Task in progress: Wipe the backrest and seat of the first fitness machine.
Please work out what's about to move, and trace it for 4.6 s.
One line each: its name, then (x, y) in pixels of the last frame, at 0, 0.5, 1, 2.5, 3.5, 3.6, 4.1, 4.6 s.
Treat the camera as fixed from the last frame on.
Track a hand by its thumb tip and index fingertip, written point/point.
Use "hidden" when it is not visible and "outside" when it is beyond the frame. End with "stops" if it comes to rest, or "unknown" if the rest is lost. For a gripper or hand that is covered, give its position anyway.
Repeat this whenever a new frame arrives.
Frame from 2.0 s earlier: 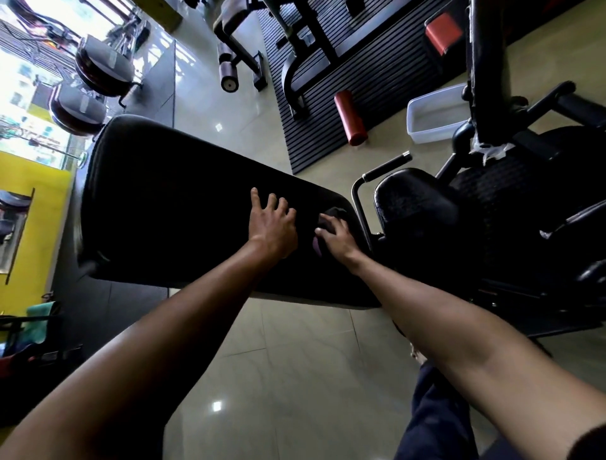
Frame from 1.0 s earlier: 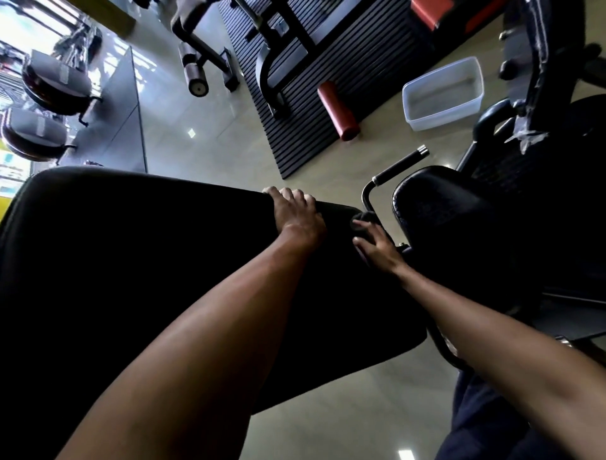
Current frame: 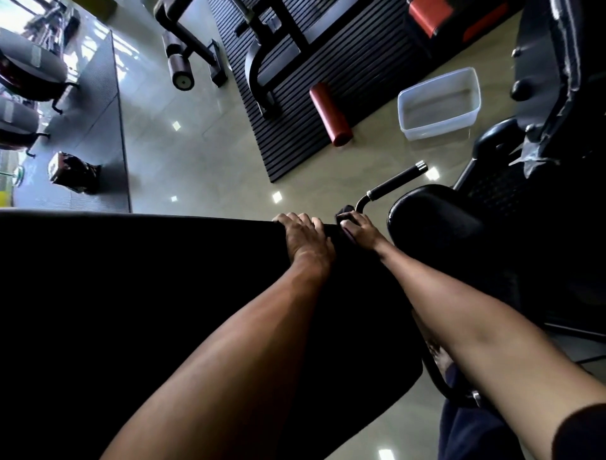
purple and grey cloth: (347, 218) (351, 221) (370, 246) (370, 269) (402, 305) (390, 311) (411, 325) (416, 355)
left hand: (325, 234)/(305, 220) (329, 235)/(309, 219) (331, 235)/(311, 219) (351, 270)/(340, 241) (373, 336)/(362, 299) (377, 343)/(364, 303) (379, 340)/(365, 302) (384, 340)/(369, 302)
right hand: (337, 226)/(333, 223) (341, 224)/(340, 226) (359, 259)/(354, 245) (356, 294)/(351, 273) (381, 310)/(380, 294) (373, 329)/(367, 307) (397, 327)/(402, 313) (408, 333)/(410, 329)

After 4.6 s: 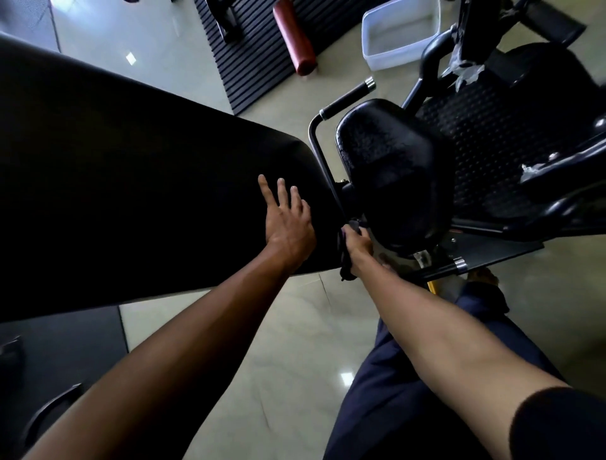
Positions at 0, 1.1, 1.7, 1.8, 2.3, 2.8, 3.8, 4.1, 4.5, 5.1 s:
purple and grey cloth: (348, 248) (389, 197) (383, 206) (400, 209) (399, 210) (411, 190) (430, 151) (402, 177) (364, 167) (352, 192)
left hand: (312, 219)/(303, 192) (378, 234)/(365, 219) (372, 233)/(367, 224) (372, 233)/(367, 225) (373, 230)/(366, 220) (371, 220)/(362, 216) (373, 222)/(361, 216) (371, 222)/(362, 217) (371, 221)/(362, 216) (378, 222)/(368, 221)
right hand: (343, 229)/(346, 229) (387, 231)/(383, 193) (397, 240)/(383, 220) (412, 242)/(398, 222) (407, 241)/(395, 225) (415, 225)/(403, 207) (407, 170)/(417, 147) (404, 221)/(392, 206) (375, 210)/(363, 197) (382, 223)/(361, 214)

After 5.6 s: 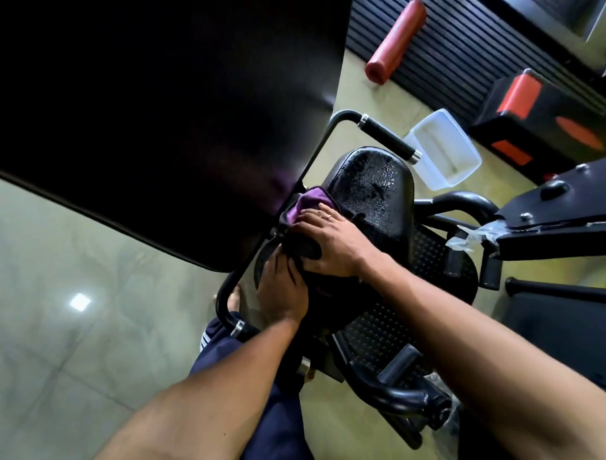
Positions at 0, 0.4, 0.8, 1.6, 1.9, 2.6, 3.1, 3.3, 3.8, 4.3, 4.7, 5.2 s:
purple and grey cloth: (307, 211) (351, 217) (364, 178) (395, 202) (390, 210) (393, 191) (368, 149) (375, 163) (341, 163) (346, 156) (393, 200) (393, 217)
left hand: (291, 261)/(286, 250) (293, 257)/(288, 243) (319, 216)/(311, 207) (329, 198)/(319, 194) (328, 198)/(318, 193) (328, 200)/(320, 193) (327, 199)/(319, 192) (327, 200)/(319, 192) (327, 202)/(318, 197) (327, 199)/(318, 194) stops
right hand: (301, 264)/(296, 233) (329, 264)/(331, 224) (345, 210)/(344, 178) (356, 217)/(386, 187) (381, 200)/(418, 185) (372, 193)/(404, 172) (343, 174)/(350, 149) (362, 205)/(358, 169) (332, 179)/(330, 159) (332, 171)/(335, 150) (395, 187)/(420, 180) (405, 200)/(426, 205)

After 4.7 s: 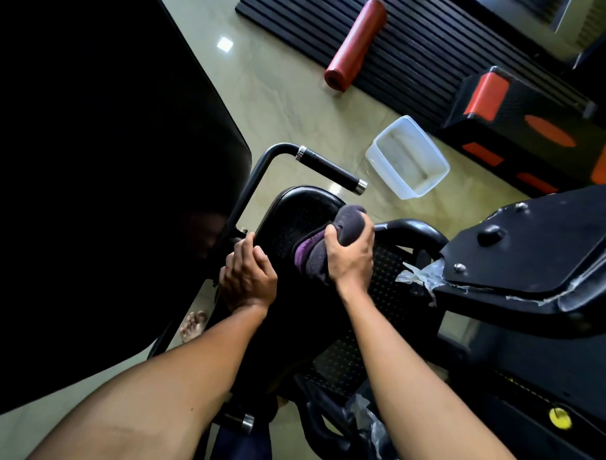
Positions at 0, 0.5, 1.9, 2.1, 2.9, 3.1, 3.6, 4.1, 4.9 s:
purple and grey cloth: (329, 243) (331, 260) (268, 375) (275, 399) outside outside outside outside outside
left hand: (256, 250)/(253, 237) (256, 249)/(254, 237) (223, 326)/(217, 300) (221, 338)/(220, 313) outside outside outside outside outside
right hand: (328, 230)/(357, 218) (340, 244)/(366, 242) (265, 363)/(309, 369) (273, 386)/(316, 382) outside outside outside outside outside

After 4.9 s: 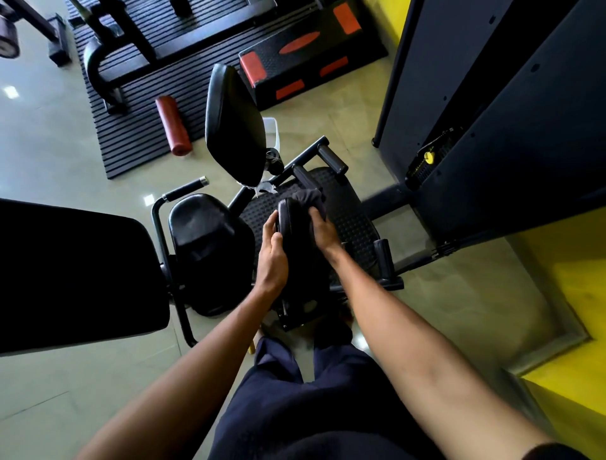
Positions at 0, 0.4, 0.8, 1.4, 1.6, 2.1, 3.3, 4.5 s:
purple and grey cloth: (309, 204) (277, 206) (285, 217) (301, 238) (301, 220) (322, 256) (326, 296) (318, 219)
black swivel thigh pad: (298, 247) (292, 255) (293, 261) (291, 268) (294, 259) (294, 263) (296, 261) (301, 242)
left hand: (278, 231)/(277, 213) (268, 232)/(262, 218) (266, 233)/(259, 219) (284, 246)/(265, 229) (285, 235)/(272, 214) (287, 239)/(274, 218) (287, 236)/(276, 216) (293, 218)/(294, 197)
right hand: (304, 210)/(303, 215) (279, 213)/(274, 201) (290, 218)/(284, 216) (307, 243)/(304, 241) (304, 231)/(303, 221) (319, 261)/(321, 252) (334, 291)/(341, 283) (315, 233)/(324, 221)

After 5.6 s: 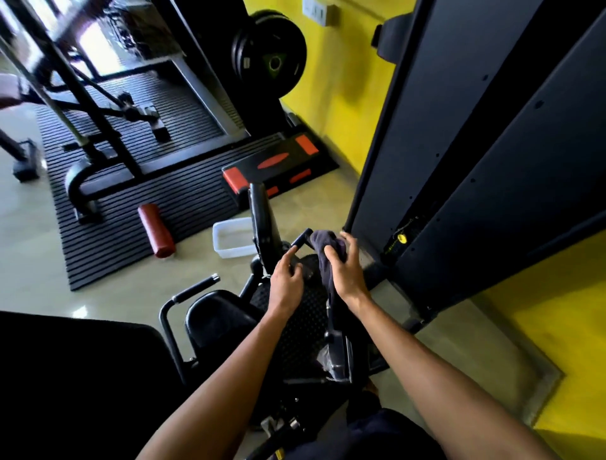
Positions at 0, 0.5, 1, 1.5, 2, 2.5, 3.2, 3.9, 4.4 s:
purple and grey cloth: (328, 254) (288, 236) (272, 192) (268, 209) (272, 174) (283, 198) (279, 198) (276, 186) (280, 208)
left hand: (299, 265)/(297, 247) (258, 223)/(254, 215) (256, 226)/(252, 214) (252, 220)/(257, 211) (265, 189)/(260, 194) (261, 187)/(262, 174) (256, 190)/(255, 178) stops
right hand: (327, 247)/(336, 236) (286, 229)/(292, 224) (260, 201)/(263, 188) (255, 220)/(256, 207) (270, 177)/(271, 171) (282, 195)/(279, 197) (275, 199)/(276, 201) (272, 194)/(274, 188) (274, 209)/(275, 206)

